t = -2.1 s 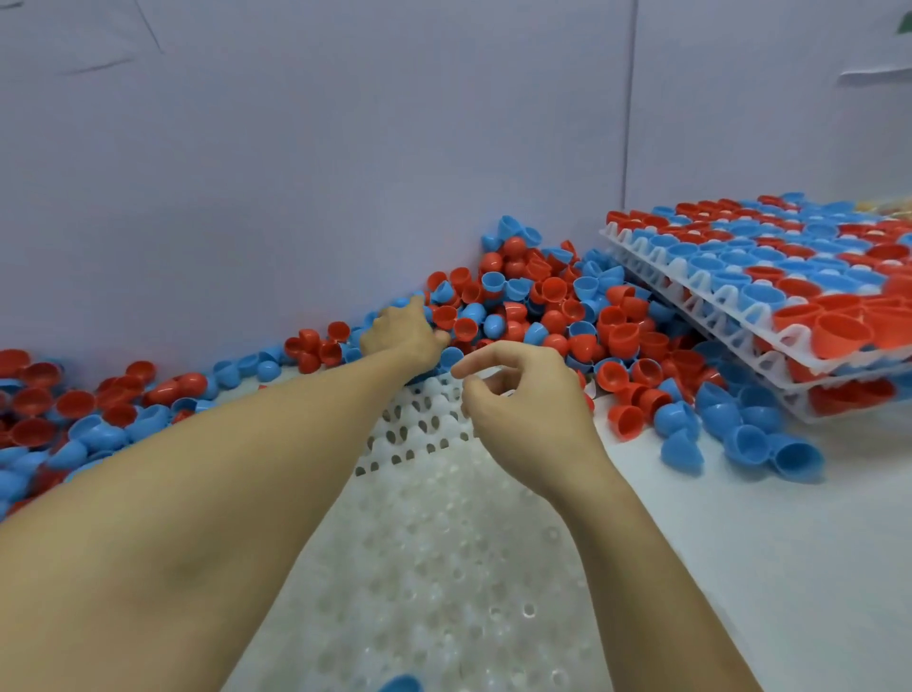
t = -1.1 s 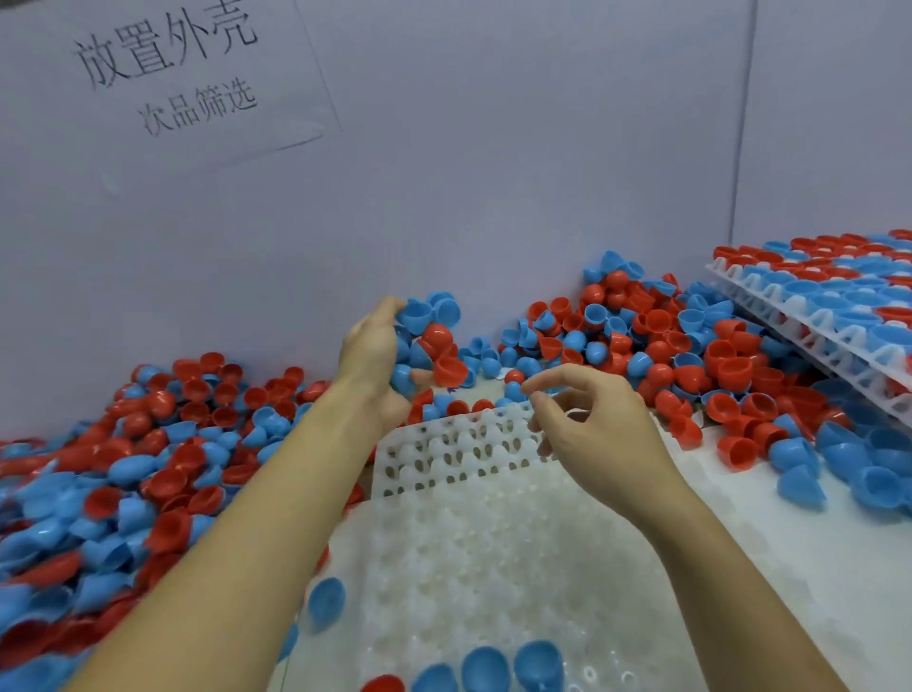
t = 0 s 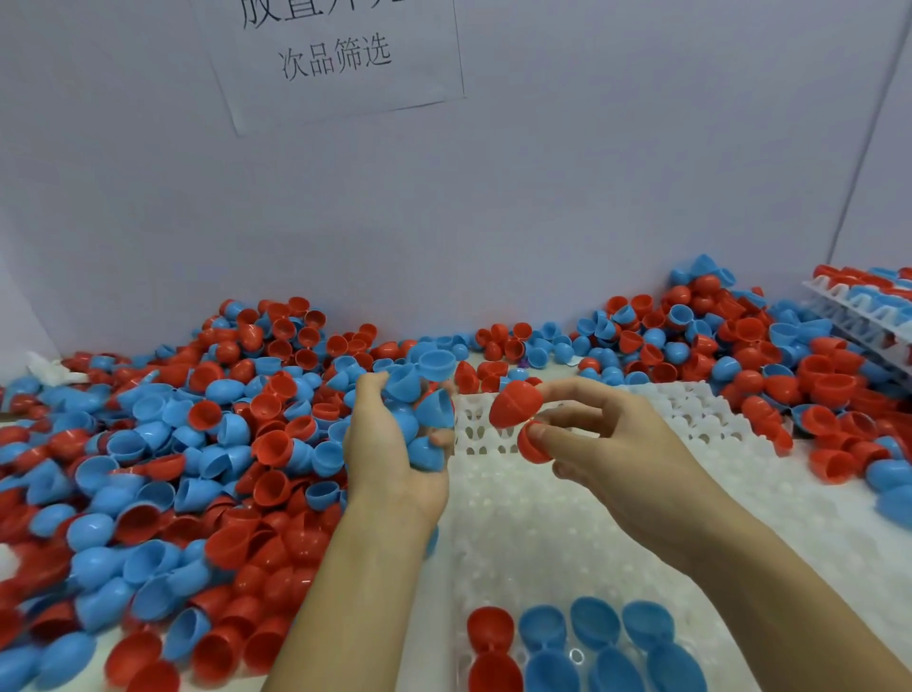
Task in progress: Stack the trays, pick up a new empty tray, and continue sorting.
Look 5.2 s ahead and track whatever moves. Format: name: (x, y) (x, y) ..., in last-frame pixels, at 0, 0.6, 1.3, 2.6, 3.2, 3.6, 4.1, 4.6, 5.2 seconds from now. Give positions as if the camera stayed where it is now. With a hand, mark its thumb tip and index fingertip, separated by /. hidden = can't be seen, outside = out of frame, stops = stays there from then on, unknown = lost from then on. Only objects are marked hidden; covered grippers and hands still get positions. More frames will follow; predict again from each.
handful of plastic egg shells: (422, 404) (503, 425) (507, 438) (482, 428) (492, 429) (494, 425) (510, 446) (521, 464) (531, 469)
red half shell: (520, 399) (526, 384) (455, 302) hidden hidden hidden hidden hidden hidden
red hinged egg shell: (523, 429) (516, 422) (511, 429) (684, 568) (719, 661) stops
blue hinged egg shell: hidden hidden hidden (489, 404) (501, 407) (506, 410) (512, 403) (621, 436) (777, 661)
blue hinged egg shell: hidden hidden hidden hidden hidden hidden hidden (522, 377) (552, 399)
left hand: (403, 371)/(423, 371) (484, 357)/(496, 359) (494, 400)/(498, 400) (450, 381)/(454, 374) (456, 377)/(464, 371) (461, 377)/(469, 372) (512, 380)/(512, 368) (535, 383)/(526, 370) (544, 388)/(543, 382)
right hand: (519, 423)/(514, 401) (525, 395)/(514, 386) (546, 377)/(533, 308) (674, 545)/(672, 566) (694, 658)/(679, 624) (685, 631)/(675, 612) (530, 386)/(548, 434) (616, 418)/(619, 441) (744, 646)/(718, 610)

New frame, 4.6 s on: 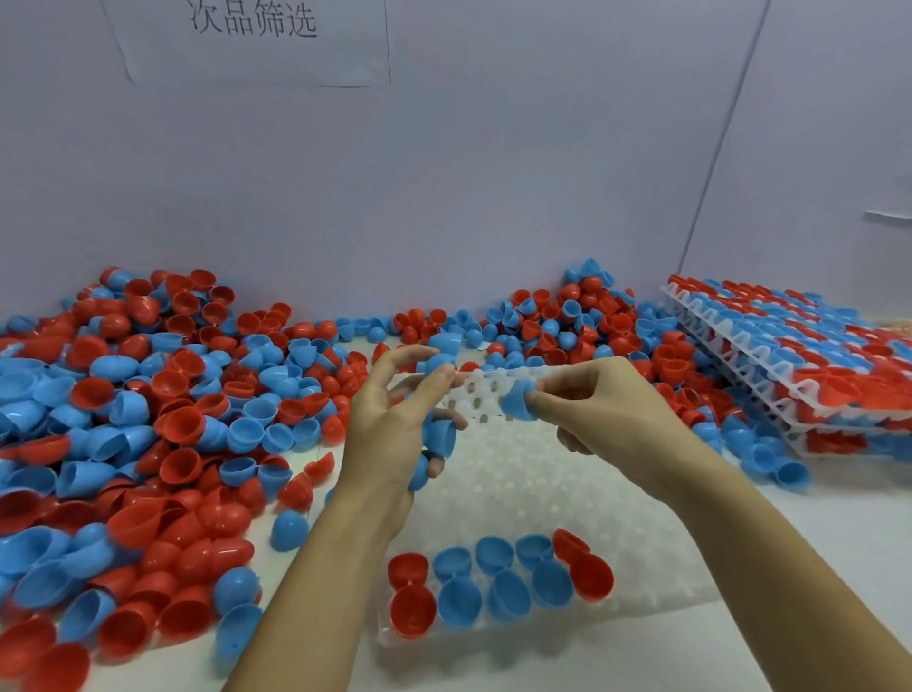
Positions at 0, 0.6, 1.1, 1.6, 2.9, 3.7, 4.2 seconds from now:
handful of plastic egg shells: (437, 428) (445, 432) (442, 448) (427, 443) (430, 434) (353, 425) hidden
blue hinged egg shell: (519, 401) (617, 562) stops
blue hinged egg shell: (442, 351) (462, 370) (483, 414) (617, 446) (659, 556) stops
blue half shell: hidden hidden hidden (443, 443) (488, 418) (346, 251) hidden
blue hinged egg shell: hidden hidden hidden hidden (431, 450) (355, 426) (424, 401)
left hand: (451, 359)/(444, 346) (458, 363)/(458, 358) (461, 359)/(476, 388) (432, 355)/(461, 381) (425, 367)/(451, 379) (353, 405)/(360, 383) (418, 354)/(434, 355)
right hand: (516, 388)/(517, 408) (599, 558)/(584, 535) (496, 421)/(470, 383) (607, 446)/(595, 433) (490, 407)/(485, 409) (389, 293)/(381, 255) (419, 372)/(428, 414)

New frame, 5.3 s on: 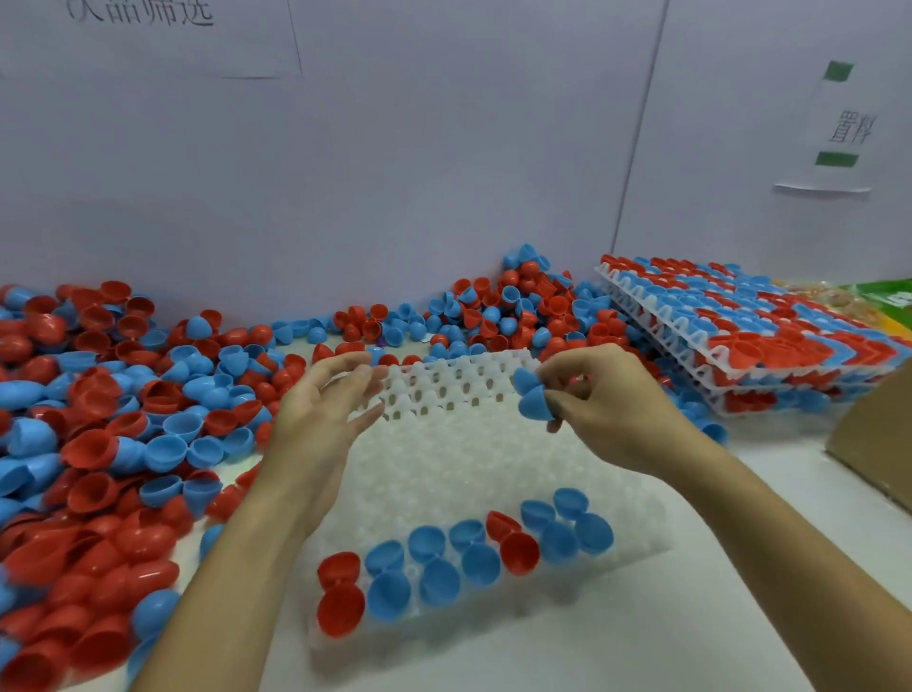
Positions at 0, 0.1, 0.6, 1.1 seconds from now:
blue hinged egg shell: (532, 395) (583, 425) (613, 515) (614, 513)
right hand: (536, 394)/(520, 386) (587, 424)/(570, 419) (613, 512)/(586, 499) (619, 499)/(586, 490)

